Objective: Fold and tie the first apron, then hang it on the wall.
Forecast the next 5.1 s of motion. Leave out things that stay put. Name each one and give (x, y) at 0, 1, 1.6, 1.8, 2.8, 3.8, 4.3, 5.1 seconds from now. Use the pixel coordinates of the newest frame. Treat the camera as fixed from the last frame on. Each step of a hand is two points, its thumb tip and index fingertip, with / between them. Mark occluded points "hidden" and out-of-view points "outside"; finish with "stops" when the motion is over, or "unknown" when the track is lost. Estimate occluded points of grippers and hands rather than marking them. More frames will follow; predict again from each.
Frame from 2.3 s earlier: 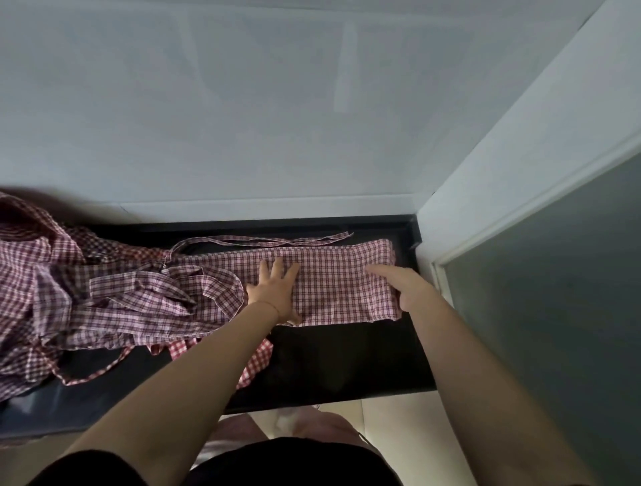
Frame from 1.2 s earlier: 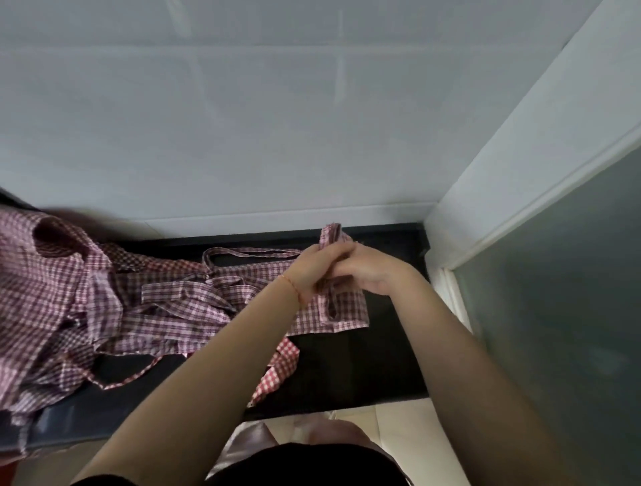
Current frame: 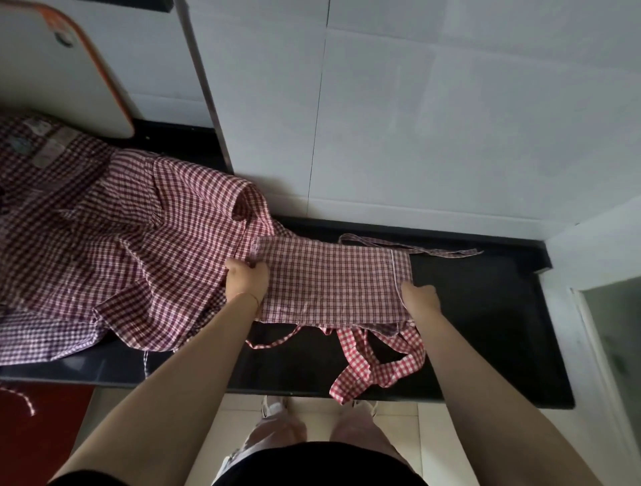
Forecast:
maroon plaid apron: (330, 284) (426, 306) (425, 309) (425, 309) (436, 306) (431, 311) (424, 313) (445, 309)
left hand: (260, 264)/(241, 265) (362, 291)/(352, 287) (417, 318)/(403, 286) (417, 319)/(402, 289) (493, 336)/(486, 333) (465, 327)/(458, 290) (456, 314)/(441, 280) (452, 302)/(440, 292)
right hand: (403, 284)/(420, 293) (496, 320)/(507, 312) (481, 314)/(486, 295) (494, 307)/(495, 297) (486, 339)/(481, 337) (487, 305)/(497, 282) (478, 310)/(496, 296) (491, 304)/(488, 302)

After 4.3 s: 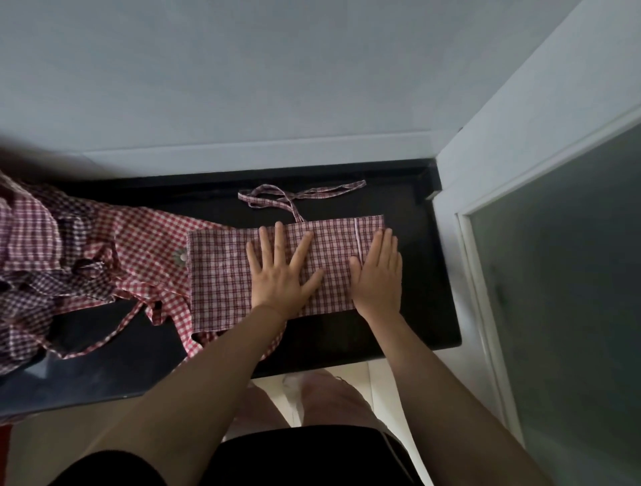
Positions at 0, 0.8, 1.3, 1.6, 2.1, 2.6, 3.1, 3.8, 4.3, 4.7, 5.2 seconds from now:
maroon plaid apron: (288, 271) (301, 264) (284, 266) (337, 196) (294, 265) (293, 255) (298, 253) (298, 256) (300, 254) (289, 247) (239, 244)
left hand: (321, 267)/(302, 228) (305, 256)/(299, 244) (298, 237)/(292, 231) (305, 185)/(320, 175) (218, 256)/(207, 249) (213, 252)/(187, 223) (303, 269)/(285, 225) (306, 277)/(285, 226) (312, 281)/(297, 226) (311, 257)/(318, 245) (219, 246)/(213, 252)
right hand: (354, 256)/(379, 234) (352, 251)/(355, 247) (343, 257)/(339, 252) (416, 231)/(403, 230) (363, 245)/(394, 249) (360, 234)/(364, 225) (363, 250)/(373, 242) (343, 249)/(354, 221) (364, 251)/(380, 243) (339, 242)/(354, 223) (210, 273)/(208, 258)

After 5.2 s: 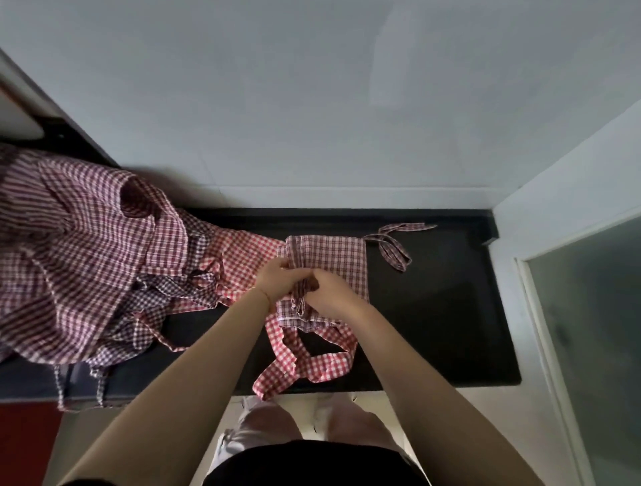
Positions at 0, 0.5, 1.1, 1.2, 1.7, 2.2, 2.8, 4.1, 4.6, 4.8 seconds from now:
maroon plaid apron: (329, 269) (311, 285) (322, 286) (324, 284) (306, 277) (294, 268) (296, 277) (324, 269) (343, 258) (352, 234)
left hand: (312, 269)/(304, 274) (296, 279)/(290, 274) (319, 309)/(316, 265) (322, 311)/(319, 266) (305, 298)/(303, 270) (288, 264)/(285, 277) (282, 268)/(262, 269) (316, 260)/(315, 251) (333, 247)/(321, 238) (332, 228)/(337, 229)
right hand: (307, 291)/(301, 278) (311, 283)/(313, 255) (344, 271)/(363, 255) (337, 277)/(360, 274) (318, 283)/(333, 260) (273, 292)/(295, 262) (283, 307)/(295, 276) (348, 238)/(345, 231) (369, 216)/(371, 238) (373, 228)/(365, 248)

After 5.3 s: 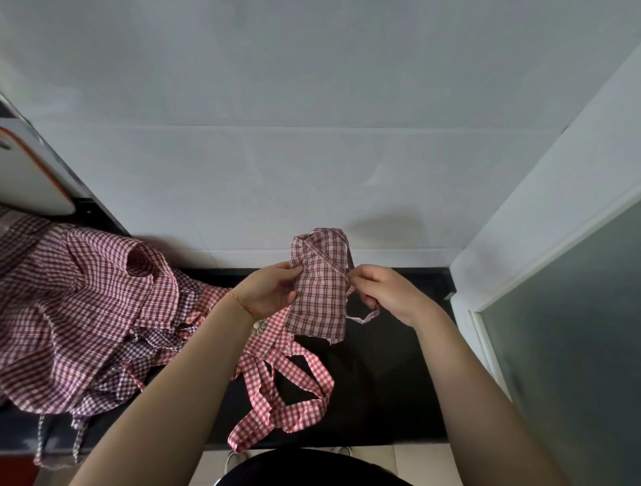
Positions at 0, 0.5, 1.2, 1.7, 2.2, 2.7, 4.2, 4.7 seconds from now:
maroon plaid apron: (319, 285) (305, 264) (332, 264) (332, 262) (325, 265) (325, 279) (319, 260) (342, 259)
left hand: (303, 269)/(313, 270) (285, 260)/(289, 260) (312, 267)/(320, 266) (322, 272)/(322, 267) (316, 283)/(319, 282) (307, 285)/(306, 277) (308, 274)/(313, 272) (319, 271)/(327, 271)
right hand: (351, 278)/(346, 287) (342, 282)/(336, 290) (346, 296)/(342, 302) (322, 300)/(320, 315) (334, 284)/(334, 296) (352, 274)/(361, 289) (316, 298)/(311, 314) (340, 296)/(352, 303)

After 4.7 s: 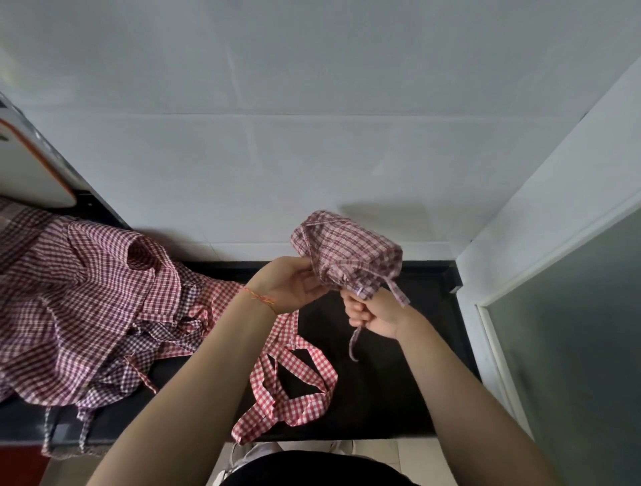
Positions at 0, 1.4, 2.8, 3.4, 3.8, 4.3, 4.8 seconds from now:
maroon plaid apron: (347, 253) (339, 329) (340, 328) (339, 331) (337, 333) stops
left hand: (323, 265)/(330, 265) (323, 317)/(322, 313) (344, 304)/(352, 302) (343, 301)/(351, 312) (341, 298)/(342, 314) (335, 316)/(341, 313) (320, 319)/(323, 319)
right hand: (344, 291)/(356, 298) (339, 317)/(345, 336) (347, 308)/(349, 318) (358, 310)/(351, 313) (344, 326)/(347, 325) (341, 315)/(339, 310) (359, 318)/(357, 318)

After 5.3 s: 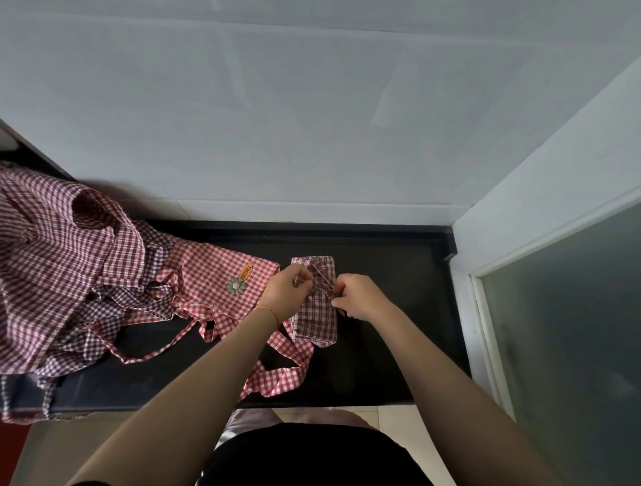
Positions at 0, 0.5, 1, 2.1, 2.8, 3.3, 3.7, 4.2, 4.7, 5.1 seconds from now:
left hand: (308, 280)/(311, 280) (319, 292)/(322, 291) (309, 291)/(309, 290) (316, 297)/(303, 308) (324, 289)/(323, 300) (321, 292)/(329, 293) (325, 296)/(324, 302) (319, 294)/(327, 298) (322, 300)/(321, 289) (323, 289)/(319, 299)
right hand: (332, 299)/(334, 293) (326, 279)/(325, 279) (335, 296)/(335, 294) (333, 296)/(331, 293) (330, 297)/(330, 297) (329, 292)/(337, 310) (324, 278)/(317, 286) (326, 292)/(322, 290) (320, 303)/(321, 296) (322, 296)/(322, 292)

